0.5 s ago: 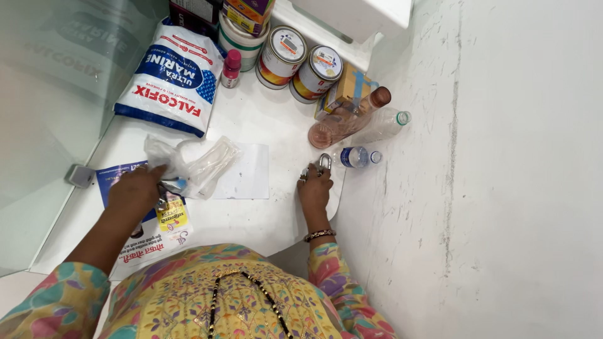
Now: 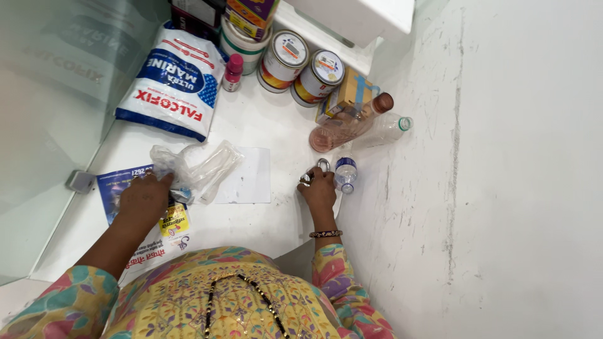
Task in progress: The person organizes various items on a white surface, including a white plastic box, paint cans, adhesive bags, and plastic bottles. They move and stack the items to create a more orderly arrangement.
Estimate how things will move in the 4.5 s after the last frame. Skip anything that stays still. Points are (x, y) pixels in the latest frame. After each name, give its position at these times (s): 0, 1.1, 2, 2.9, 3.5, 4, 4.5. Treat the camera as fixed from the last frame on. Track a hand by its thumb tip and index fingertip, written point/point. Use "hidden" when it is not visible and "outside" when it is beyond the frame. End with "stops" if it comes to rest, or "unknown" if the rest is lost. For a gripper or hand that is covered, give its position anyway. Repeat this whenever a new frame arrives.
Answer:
small clear bottle with blue label: (346, 173) (345, 164) (358, 157) stops
crumpled clear plastic bag: (195, 171) (189, 171) (194, 168) (216, 159) (245, 168) (217, 210) (219, 199)
blue and white printed flyer: (153, 222) (153, 222) (153, 222) (153, 222) (157, 219) (211, 169) (219, 168)
white sheet of paper: (243, 176) (243, 176) (243, 176) (224, 176) (251, 151) (217, 170) hidden
left hand: (161, 196)/(170, 175) (154, 192)/(162, 175) (158, 192)/(167, 173) (224, 192)/(221, 174) (158, 200)/(139, 166) (219, 182)/(210, 164) (222, 185)/(219, 163)
right hand: (300, 186)/(311, 173) (343, 167)/(344, 168) (296, 178)/(300, 172) (224, 179)/(224, 159) (259, 169)/(256, 160) (236, 193)/(232, 186) (229, 175)/(248, 143)

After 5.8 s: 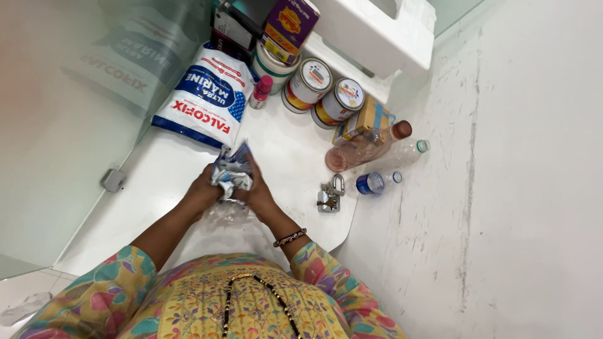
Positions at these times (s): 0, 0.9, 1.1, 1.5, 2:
crumpled clear plastic bag: (228, 203) (208, 196) (205, 194) (206, 198) (211, 183)
blue and white printed flyer: (233, 169) (203, 167) (182, 169) (177, 177) (153, 180)
left hand: (225, 188)/(222, 164) (205, 178)/(208, 160) (199, 180)/(202, 164) (203, 187)/(195, 165) (203, 195)/(174, 157)
right hand: (231, 195)/(248, 156) (217, 189)/(224, 146) (200, 229)/(197, 165) (200, 202)/(194, 169) (203, 183)/(201, 166)

